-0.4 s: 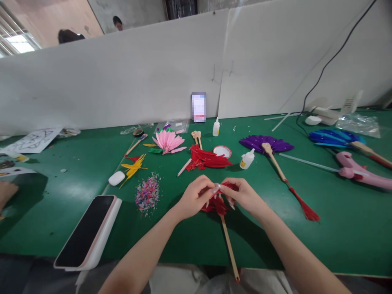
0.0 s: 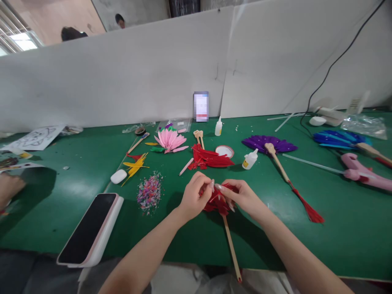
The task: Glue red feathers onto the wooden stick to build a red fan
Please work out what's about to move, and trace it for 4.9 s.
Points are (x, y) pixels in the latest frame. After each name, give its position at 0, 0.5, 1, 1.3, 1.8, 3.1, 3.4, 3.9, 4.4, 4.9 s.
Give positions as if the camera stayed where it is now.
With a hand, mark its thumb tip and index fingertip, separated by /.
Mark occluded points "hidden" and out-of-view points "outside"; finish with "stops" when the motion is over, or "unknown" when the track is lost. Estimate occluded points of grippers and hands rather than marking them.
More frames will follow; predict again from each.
red feather: (227, 188) (232, 183) (234, 182) (235, 180) (229, 183) (228, 184) (228, 183) (229, 182) (231, 183) (231, 186)
left hand: (211, 186)/(211, 189) (178, 171)/(176, 180) (168, 178)/(163, 174) (221, 180)/(222, 180) (215, 180)/(217, 181) (215, 181)/(217, 180) (213, 180)/(216, 181) (217, 182)/(217, 180) (218, 186)/(220, 187) (218, 188)/(219, 193)
right hand: (218, 188)/(222, 197) (223, 178)/(223, 189) (227, 176)/(225, 188) (229, 176)/(225, 185) (223, 179)/(222, 187) stops

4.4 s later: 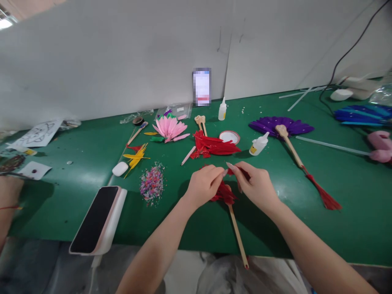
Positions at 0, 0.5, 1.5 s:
left hand: (222, 175)/(224, 176) (222, 178)/(224, 183) (184, 155)/(185, 162)

